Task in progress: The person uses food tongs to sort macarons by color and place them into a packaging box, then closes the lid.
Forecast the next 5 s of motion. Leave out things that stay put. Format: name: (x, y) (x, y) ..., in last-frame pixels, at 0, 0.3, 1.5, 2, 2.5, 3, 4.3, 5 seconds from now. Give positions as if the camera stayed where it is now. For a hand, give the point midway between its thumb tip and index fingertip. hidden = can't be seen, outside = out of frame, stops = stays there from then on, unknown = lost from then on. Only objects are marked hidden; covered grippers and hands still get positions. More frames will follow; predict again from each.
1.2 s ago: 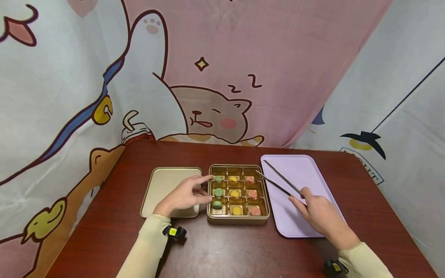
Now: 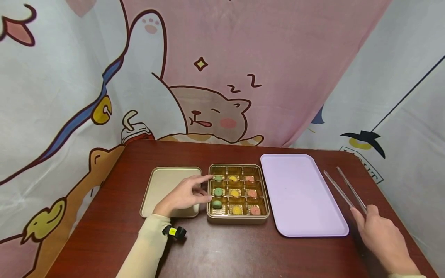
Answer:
metal food tongs: (356, 202) (366, 209) (369, 219) (366, 212) (371, 221) stops
left hand: (217, 187) (217, 187) (217, 187) (217, 187) (202, 184) (177, 186) (158, 188) (153, 185)
right hand: (368, 216) (380, 225) (384, 236) (371, 213) (315, 197) (267, 186) (211, 189) (211, 185)

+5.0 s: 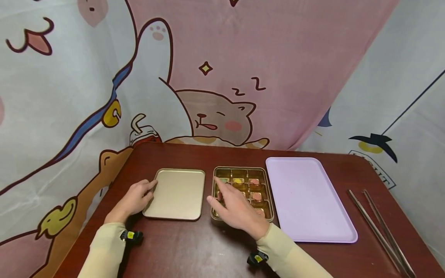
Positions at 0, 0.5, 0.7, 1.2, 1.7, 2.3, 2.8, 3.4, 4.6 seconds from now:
square gold tin lid: (175, 194) (173, 191) (175, 190) (183, 190) (187, 192) (213, 190) (240, 190) (247, 191) (247, 177)
left hand: (159, 186) (156, 183) (157, 181) (164, 179) (169, 179) (193, 180) (217, 182) (223, 180) (225, 166)
right hand: (215, 187) (213, 187) (213, 186) (214, 184) (220, 184) (247, 183) (273, 183) (282, 182) (280, 171)

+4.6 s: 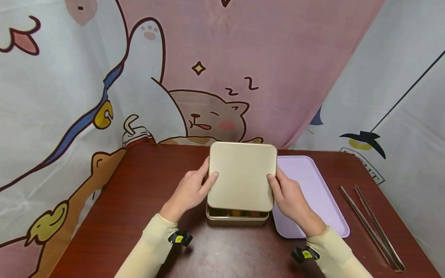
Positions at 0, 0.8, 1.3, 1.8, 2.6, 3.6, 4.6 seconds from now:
square gold tin lid: (242, 176) (238, 186) (237, 189) (237, 191) stops
left hand: (220, 165) (219, 175) (218, 177) (217, 180) (218, 180) (218, 176) (230, 174)
right hand: (274, 170) (264, 180) (263, 183) (262, 181) (263, 181) (264, 177) (248, 175)

